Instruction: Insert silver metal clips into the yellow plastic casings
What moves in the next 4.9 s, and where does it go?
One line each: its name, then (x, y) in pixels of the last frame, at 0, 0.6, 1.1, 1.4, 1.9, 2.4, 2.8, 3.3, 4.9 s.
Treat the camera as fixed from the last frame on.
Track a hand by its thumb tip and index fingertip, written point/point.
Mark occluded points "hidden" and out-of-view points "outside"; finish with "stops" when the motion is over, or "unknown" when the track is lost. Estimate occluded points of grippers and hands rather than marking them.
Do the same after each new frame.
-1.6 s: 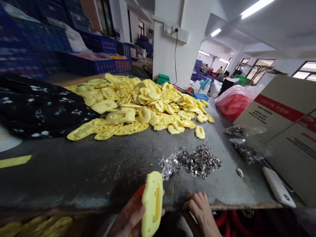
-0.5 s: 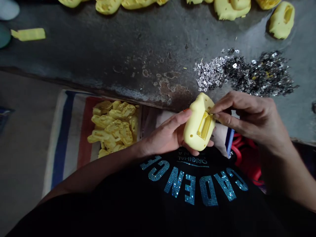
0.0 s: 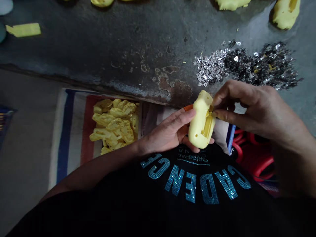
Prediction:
yellow plastic casing: (202, 120) (202, 122) (202, 120) (203, 120) (198, 126) (198, 124) (184, 106) (192, 111) (185, 104)
left hand: (195, 107)/(213, 109) (198, 107)/(217, 113) (196, 107)/(214, 109) (196, 108)/(213, 107) (194, 120)/(201, 122) (193, 121)/(200, 106) (179, 98)/(186, 88) (186, 104)/(197, 94) (173, 98)/(187, 86)
right hand: (213, 112)/(215, 109) (217, 109)/(222, 108) (212, 110)/(218, 109) (212, 110)/(212, 97) (210, 116)/(211, 95) (222, 114)/(224, 99) (242, 89)/(240, 90) (236, 103)/(234, 100) (212, 88)/(210, 87)

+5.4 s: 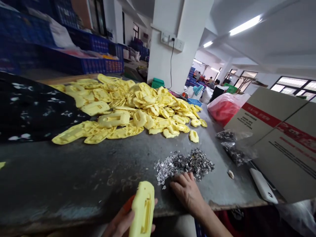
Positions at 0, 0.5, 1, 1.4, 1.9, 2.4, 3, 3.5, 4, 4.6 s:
yellow plastic casing: (145, 213) (143, 214) (156, 225) (160, 224) (159, 222) (162, 220) outside hidden hidden hidden
yellow plastic casing: hidden hidden hidden hidden hidden hidden hidden hidden (165, 216) (169, 228)
silver metal clip: hidden hidden (171, 217) (168, 210) (166, 208) hidden hidden hidden hidden hidden
right hand: (172, 186)/(171, 188) (172, 185)/(172, 187) (172, 223)/(170, 219) (171, 214)/(167, 213) (172, 210)/(164, 213) (164, 219)/(163, 192) (146, 184)/(144, 167) (176, 128)/(179, 124) (179, 206)/(170, 196) (183, 219)/(175, 200)

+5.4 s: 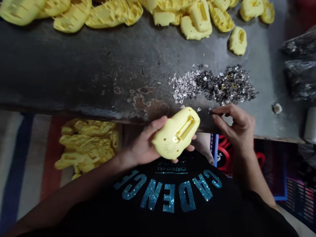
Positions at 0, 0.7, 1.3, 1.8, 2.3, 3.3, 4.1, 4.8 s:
yellow plastic casing: (176, 133) (182, 142) (183, 143) (183, 143) (185, 147) (195, 148) (149, 121) (167, 129)
silver metal clip: (210, 111) (200, 124) (201, 127) (198, 126) hidden hidden hidden hidden
left hand: (165, 118)/(191, 124) (172, 125)/(196, 123) (173, 128)/(195, 121) (171, 124)/(193, 119) (181, 139)/(195, 119) (173, 156)/(185, 133) (124, 120)/(159, 105) (155, 111)/(185, 117)
right hand: (211, 114)/(211, 114) (203, 130)/(200, 131) (206, 130)/(197, 127) (205, 131)/(195, 127) (201, 133)/(198, 120) (197, 131)/(197, 123) (204, 103)/(202, 106) (208, 108)/(205, 107)

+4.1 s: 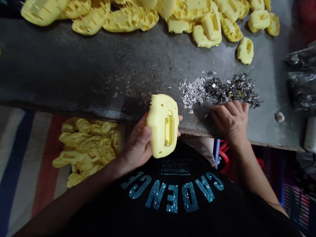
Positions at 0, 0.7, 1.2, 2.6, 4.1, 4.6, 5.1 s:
yellow plastic casing: (163, 126) (178, 133) (189, 145) (192, 148) stops
silver metal clip: hidden (207, 113) (201, 141) (200, 141) (203, 143) (201, 139) (202, 140)
left hand: (144, 125)/(172, 110) (171, 116)/(195, 122) (185, 130)/(202, 132) (189, 138)/(204, 131) (195, 144)/(203, 132) (191, 137)/(203, 136) (189, 137)/(204, 134)
right hand: (211, 109)/(209, 111) (214, 113)/(212, 112) (204, 143)/(201, 144) (204, 143)/(202, 145) (200, 150)/(209, 144) (203, 141)/(206, 141) (209, 144)/(201, 143)

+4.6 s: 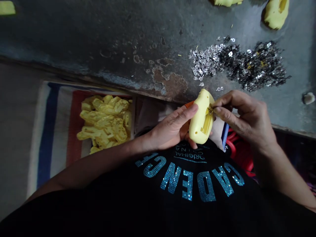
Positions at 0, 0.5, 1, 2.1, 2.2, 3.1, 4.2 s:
yellow plastic casing: (202, 117) (202, 118) (203, 120) (206, 122) (206, 122) (205, 121) (181, 94)
silver metal clip: (210, 110) (211, 112) (210, 113) (220, 118) (219, 118) (213, 119) hidden
left hand: (200, 102)/(212, 109) (198, 102)/(214, 107) (200, 106)/(217, 111) (208, 110)/(218, 108) (208, 111)/(217, 109) (206, 114)/(212, 105) (170, 81)/(190, 83)
right hand: (213, 111)/(216, 113) (219, 118)/(211, 114) (212, 124)/(207, 114) (222, 121)/(227, 122) (221, 121)/(227, 122) (210, 121)/(211, 99) (223, 91)/(220, 90)

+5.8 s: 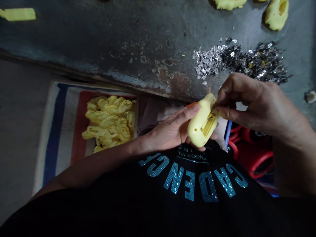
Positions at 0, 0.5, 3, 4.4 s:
yellow plastic casing: hidden hidden outside (192, 106)
left hand: (202, 102)/(217, 105) (196, 98)/(214, 109) (141, 83)/(162, 89) (196, 80)/(212, 97)
right hand: (218, 109)/(221, 104) (216, 108)/(218, 108) outside (235, 94)/(236, 95)

